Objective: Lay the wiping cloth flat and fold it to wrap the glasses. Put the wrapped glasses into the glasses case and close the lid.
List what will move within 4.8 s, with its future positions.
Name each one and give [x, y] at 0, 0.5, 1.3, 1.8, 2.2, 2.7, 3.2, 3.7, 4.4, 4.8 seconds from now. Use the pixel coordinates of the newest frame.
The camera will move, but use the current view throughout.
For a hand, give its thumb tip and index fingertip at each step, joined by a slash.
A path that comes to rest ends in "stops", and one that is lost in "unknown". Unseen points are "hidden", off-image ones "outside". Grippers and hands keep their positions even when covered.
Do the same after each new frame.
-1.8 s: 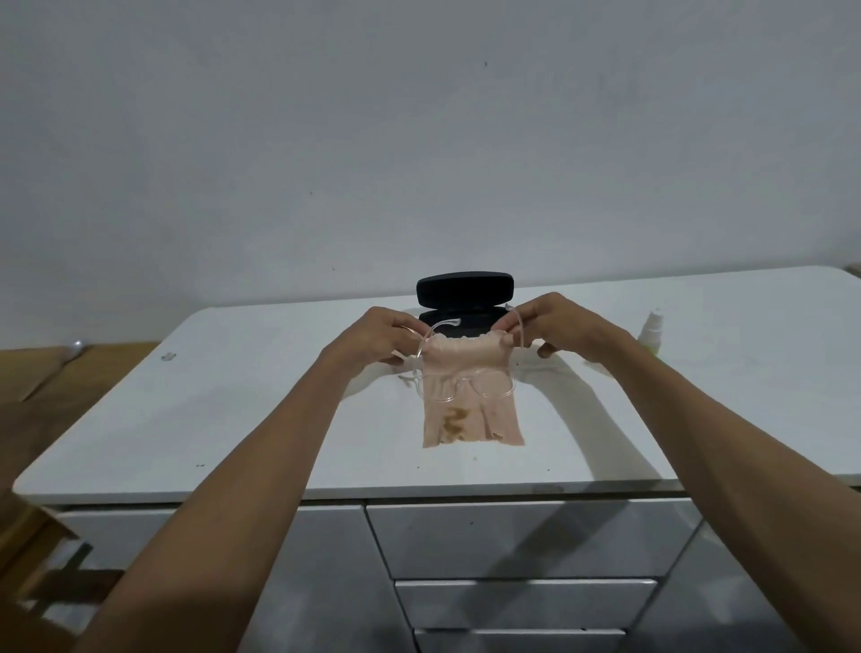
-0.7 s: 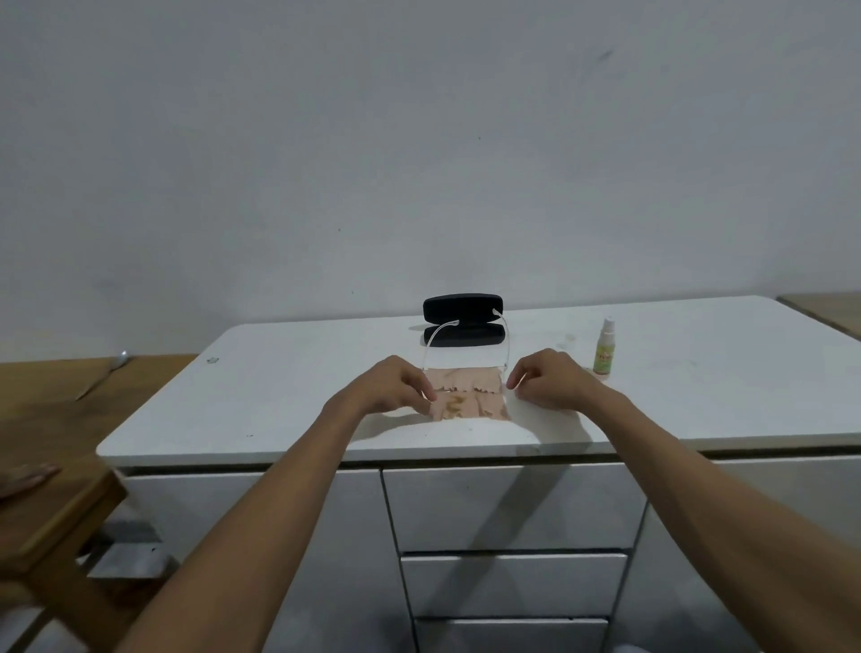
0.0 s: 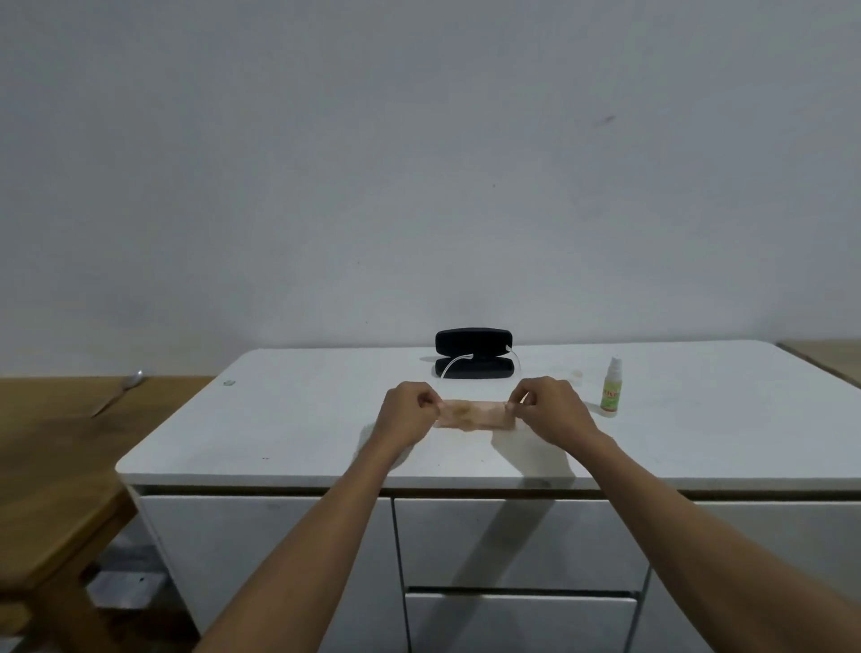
peach wiping cloth: [475, 415] [479, 412] [477, 413] [472, 415] [474, 414] [474, 412] [473, 376] [471, 356] [469, 364] [471, 365]
clear-framed glasses: [476, 401] [479, 402] [477, 400] [471, 404] [474, 403] [474, 404] [473, 369] [472, 348] [470, 358] [471, 358]
left hand: [430, 409]/[441, 411] [434, 401]/[440, 402] [432, 397]/[444, 389] [431, 409]/[440, 401] [450, 397]/[450, 382] [457, 422]/[461, 399] [457, 387]/[460, 361] [456, 362]/[459, 339] [444, 366]/[455, 351] [451, 363]/[459, 353]
right hand: [512, 404]/[511, 408] [515, 398]/[512, 399] [516, 376]/[514, 374] [499, 389]/[485, 388] [492, 397]/[487, 382] [493, 422]/[485, 391] [492, 384]/[485, 356] [489, 361]/[482, 336] [487, 360]/[480, 351] [488, 359]/[481, 350]

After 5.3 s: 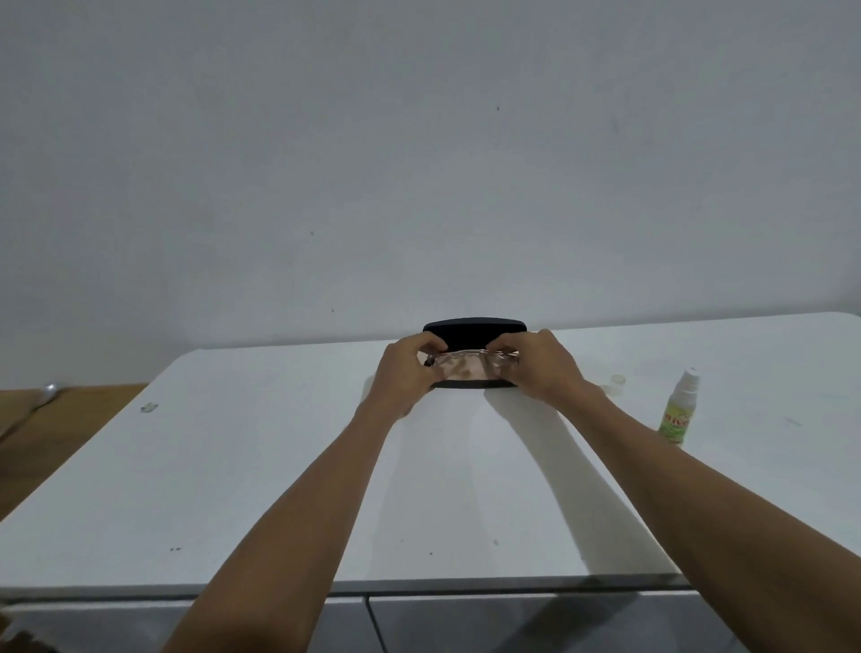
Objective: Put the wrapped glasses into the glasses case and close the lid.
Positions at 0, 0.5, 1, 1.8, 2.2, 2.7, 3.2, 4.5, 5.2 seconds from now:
black glasses case: [474, 347] [474, 347] [474, 347] [473, 358] [473, 367] [469, 367] [461, 333] stops
small clear bottle cap: [618, 384] [618, 384] [618, 384] [618, 384] [618, 384] [618, 384] [618, 384] [618, 384] [664, 346]
left hand: [452, 368]/[448, 354] [443, 378]/[445, 380] [440, 381]/[446, 376] [443, 333]/[441, 345] [442, 375]/[439, 358] [442, 389]/[436, 365] [433, 351]/[428, 333] [620, 401]/[622, 367] [674, 349]/[661, 336]
right hand: [504, 367]/[487, 352] [516, 378]/[506, 379] [518, 376]/[506, 379] [502, 335]/[503, 338] [510, 372]/[512, 367] [504, 383]/[512, 369] [491, 342]/[495, 330] [658, 402]/[686, 368] [659, 404]/[671, 402]

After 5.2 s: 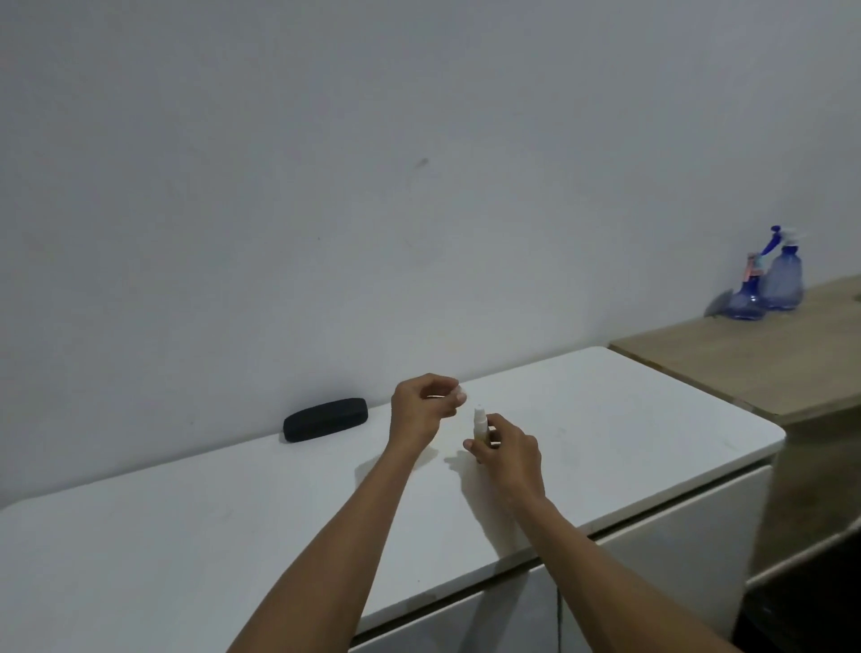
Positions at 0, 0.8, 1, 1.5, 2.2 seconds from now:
small spray bottle with green label: [482, 434] [480, 429] [481, 428] [424, 408] [374, 387]
small clear bottle cap: [459, 394] [478, 407] [479, 407] [423, 389] [373, 368]
left hand: [464, 395]/[457, 388] [481, 425]/[479, 403] [435, 447]/[418, 419] [380, 448]/[343, 434] [381, 448]/[341, 429]
right hand: [467, 439]/[477, 435] [468, 435]/[474, 439] [471, 438]/[477, 438] [412, 416]/[426, 410] [368, 394]/[376, 382]

